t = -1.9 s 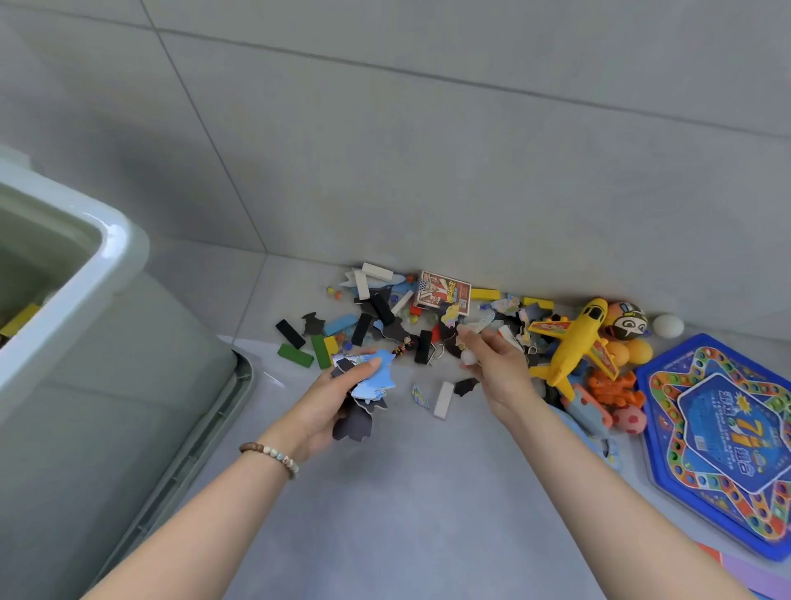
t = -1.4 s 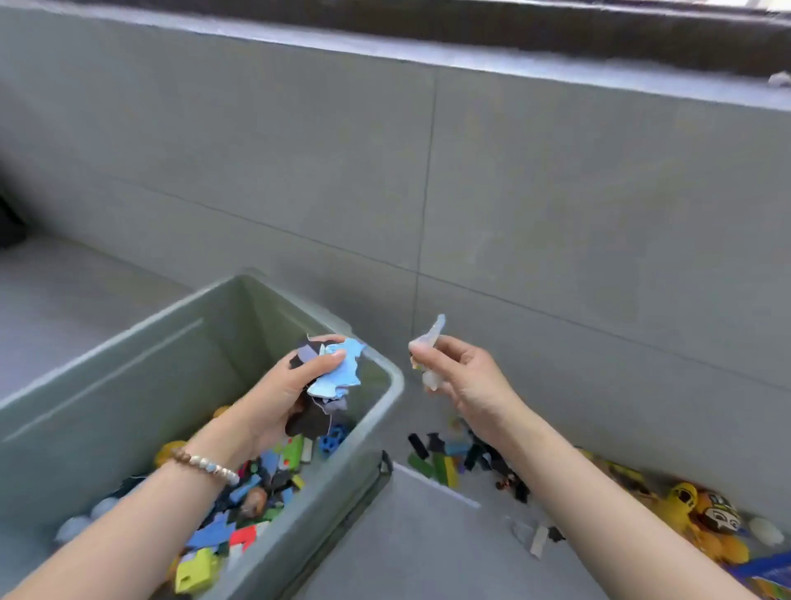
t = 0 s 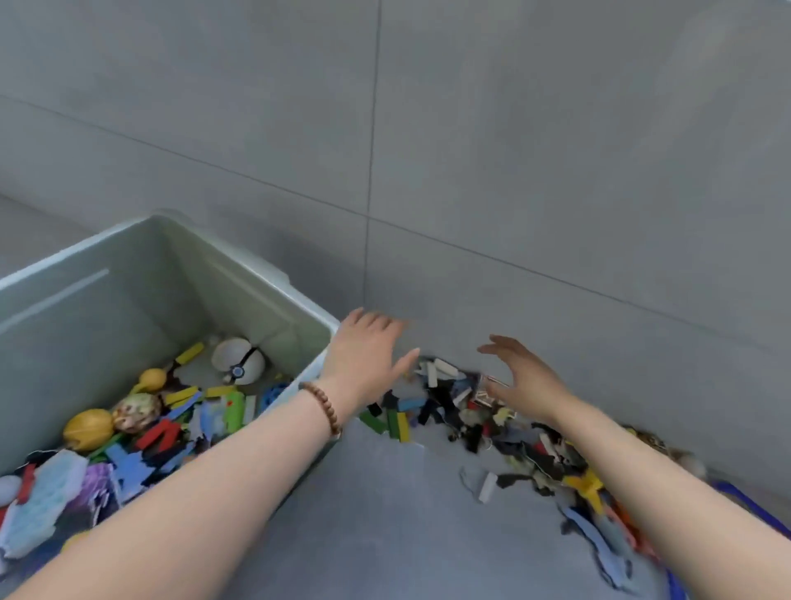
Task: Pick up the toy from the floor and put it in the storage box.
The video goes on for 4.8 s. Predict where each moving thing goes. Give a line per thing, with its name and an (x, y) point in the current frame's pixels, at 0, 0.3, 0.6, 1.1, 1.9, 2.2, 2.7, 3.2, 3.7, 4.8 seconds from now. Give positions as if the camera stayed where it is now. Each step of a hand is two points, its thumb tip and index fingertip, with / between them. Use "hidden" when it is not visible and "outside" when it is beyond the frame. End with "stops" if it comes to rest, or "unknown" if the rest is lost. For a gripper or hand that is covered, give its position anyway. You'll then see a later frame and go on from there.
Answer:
small black and orange figurine: (460, 433) (460, 433) (460, 433) (460, 433) (473, 435) (412, 433) (397, 401) (384, 375) (402, 378) (418, 410)
left hand: (419, 338)/(405, 313) (411, 416)/(394, 387) (408, 430)/(387, 386) (426, 445)/(412, 404) (424, 431)/(423, 419) (406, 411)/(418, 423) (353, 378)/(335, 382) (403, 372)/(392, 370) (415, 378)/(409, 375) (430, 390)/(440, 394)
right hand: (478, 379)/(475, 345) (473, 424)/(473, 396) (462, 427)/(464, 402) (470, 458)/(476, 434) (470, 437)/(474, 432) (452, 431)/(453, 426) (464, 436)/(463, 432) (473, 433)/(470, 432) (477, 432)/(475, 430) (469, 455)/(467, 448)

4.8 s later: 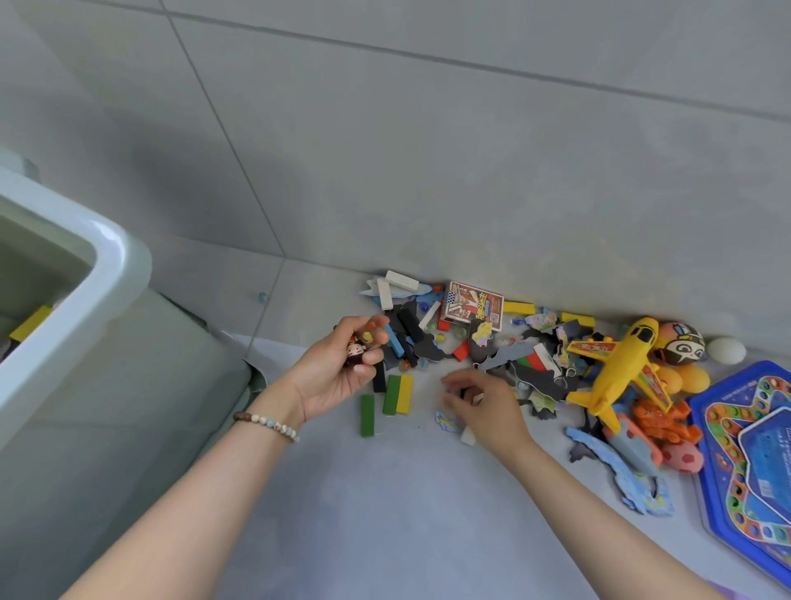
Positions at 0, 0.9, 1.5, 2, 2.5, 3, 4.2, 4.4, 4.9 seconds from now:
small black and orange figurine: (356, 350) (325, 389) (313, 388) (316, 381) (342, 371) (349, 373) outside hidden hidden
yellow and black puzzle piece: (481, 336) (481, 336) (481, 336) (481, 336) (481, 336) (485, 335) outside hidden hidden
left hand: (373, 318)/(388, 322) (356, 368)/(367, 388) (344, 364)/(357, 384) (347, 360)/(359, 378) (372, 350)/(386, 370) (379, 354)/(392, 373) outside outside outside
right hand: (444, 391)/(442, 382) (429, 357)/(426, 365) (399, 362)/(400, 352) (410, 351)/(411, 362) (499, 322)/(492, 333) (481, 330)/(489, 334) outside outside outside

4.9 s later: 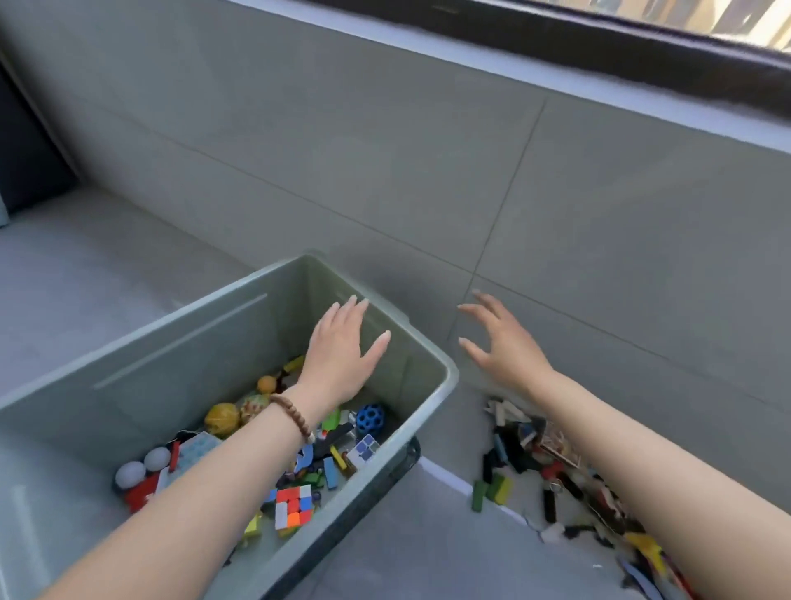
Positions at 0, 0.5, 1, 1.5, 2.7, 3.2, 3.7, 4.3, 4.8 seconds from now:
red printed card box: (558, 440) (558, 440) (546, 440) (555, 444) (492, 418) (463, 454) (461, 454) (501, 387) (255, 415)
bunch of black and blue toy pieces: hidden hidden hidden hidden hidden (524, 462) (527, 454) (587, 368) (320, 385)
left hand: (386, 327)/(364, 291) (500, 396)/(485, 367) (426, 393)/(416, 388) (478, 408)/(484, 411) (511, 406)/(513, 409) (485, 439)/(479, 446) (483, 438)/(476, 444) (531, 371)/(527, 380) (260, 398)/(266, 405)
right hand: (460, 337)/(457, 305) (558, 433)/(559, 406) (539, 435)/(536, 418) (562, 442)/(576, 434) (547, 439)/(549, 440) (507, 461)/(529, 456) (518, 451)/(530, 464) (580, 371)/(578, 377) (323, 386)/(334, 393)

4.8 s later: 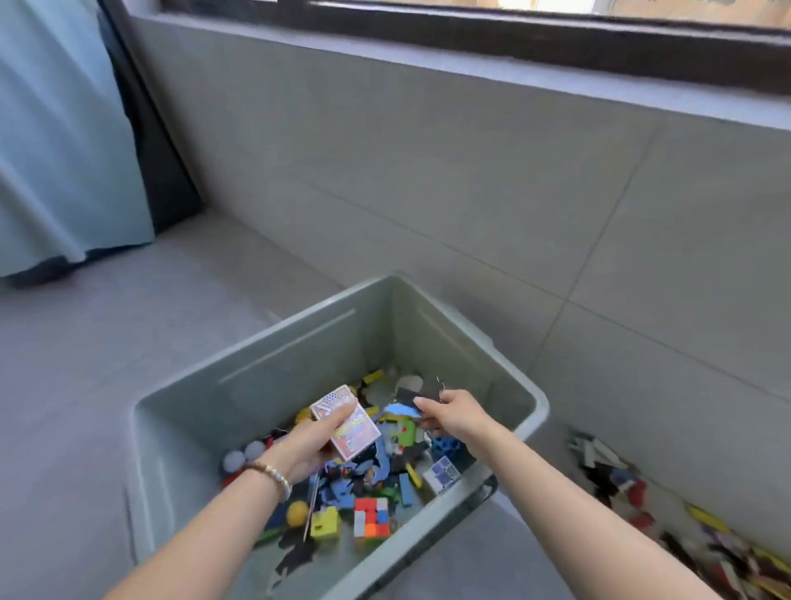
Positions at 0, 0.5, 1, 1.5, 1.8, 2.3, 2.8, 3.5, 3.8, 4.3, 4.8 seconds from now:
red printed card box: (346, 422) (348, 440) (348, 440) hidden hidden hidden hidden hidden hidden hidden hidden
handful of mixed colour marbles: hidden hidden hidden hidden hidden hidden hidden (614, 498) (616, 507) (629, 518) (612, 515)
small white figurine: (706, 534) (706, 534) (706, 534) (706, 534) (706, 534) (706, 534) (706, 534) (706, 534) (696, 529) (665, 513) (614, 511)
left hand: (355, 407)/(359, 415) (389, 363)/(365, 344) (644, 418)/(625, 387) (603, 476)/(594, 456) (617, 505)/(618, 491) (626, 505)/(624, 497) (596, 469)/(602, 471) (614, 477)/(640, 492) (621, 487)/(635, 501) (628, 490)/(650, 507) (607, 482)/(633, 498)
right hand: (414, 403)/(423, 411) (499, 378)/(492, 349) (723, 484)/(730, 456) (645, 504)/(653, 494) (644, 510)/(646, 501) (659, 504)/(660, 504) (638, 490)/(637, 491) (625, 486)/(625, 478) (688, 520)/(699, 525) (663, 511)/(672, 509) (650, 510)/(654, 507)

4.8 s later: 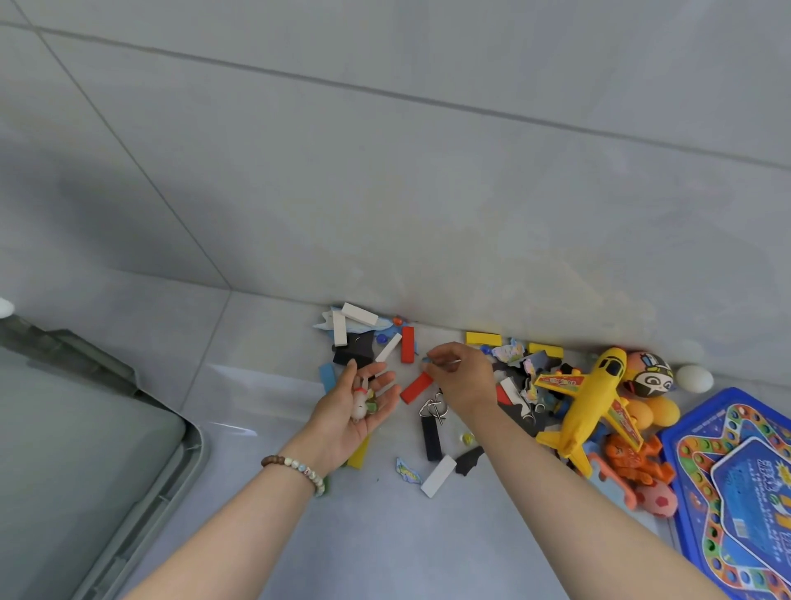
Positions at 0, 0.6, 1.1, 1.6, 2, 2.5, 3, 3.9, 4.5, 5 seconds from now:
handful of mixed colour marbles: (370, 402) (346, 385) (329, 382) (325, 384) (331, 382) (338, 379) (336, 378) (384, 392) (378, 421) (370, 461)
small white figurine: (360, 403) (334, 394) hidden hidden hidden hidden hidden hidden hidden hidden
left hand: (357, 361)/(389, 366) (338, 349)/(359, 356) (330, 344)/(341, 354) (323, 347)/(336, 357) (324, 345)/(341, 356) (333, 344)/(350, 350) (333, 342)/(351, 350) (390, 360)/(404, 366) (385, 386)/(398, 392) (377, 423)/(391, 429)
right hand: (424, 362)/(427, 356) (376, 340)/(380, 333) (376, 341)/(381, 329) (380, 338)/(390, 321) (382, 338)/(388, 331) (395, 321)/(402, 320) (394, 310)/(399, 323) (481, 350)/(487, 346) (484, 406)/(484, 413) (472, 443)/(475, 429)

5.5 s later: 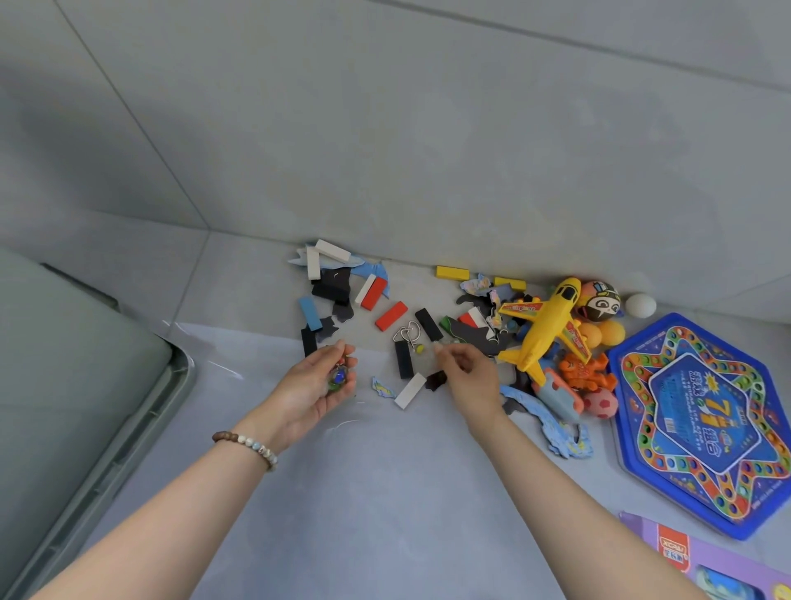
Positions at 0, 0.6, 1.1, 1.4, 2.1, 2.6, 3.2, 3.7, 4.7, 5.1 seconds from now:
handful of mixed colour marbles: (337, 375) (337, 376) (343, 377) (351, 380) (350, 380) (349, 380) outside outside hidden hidden
handful of yellow and clear marbles: hidden hidden (475, 373) (484, 366) hidden hidden outside outside hidden hidden
right hand: (439, 343)/(436, 352) (420, 338)/(423, 333) (470, 340)/(453, 352) (458, 353)/(463, 343) (436, 350)/(450, 350) (457, 346)/(455, 349) outside outside (367, 195)/(370, 141) (392, 344)/(407, 327)

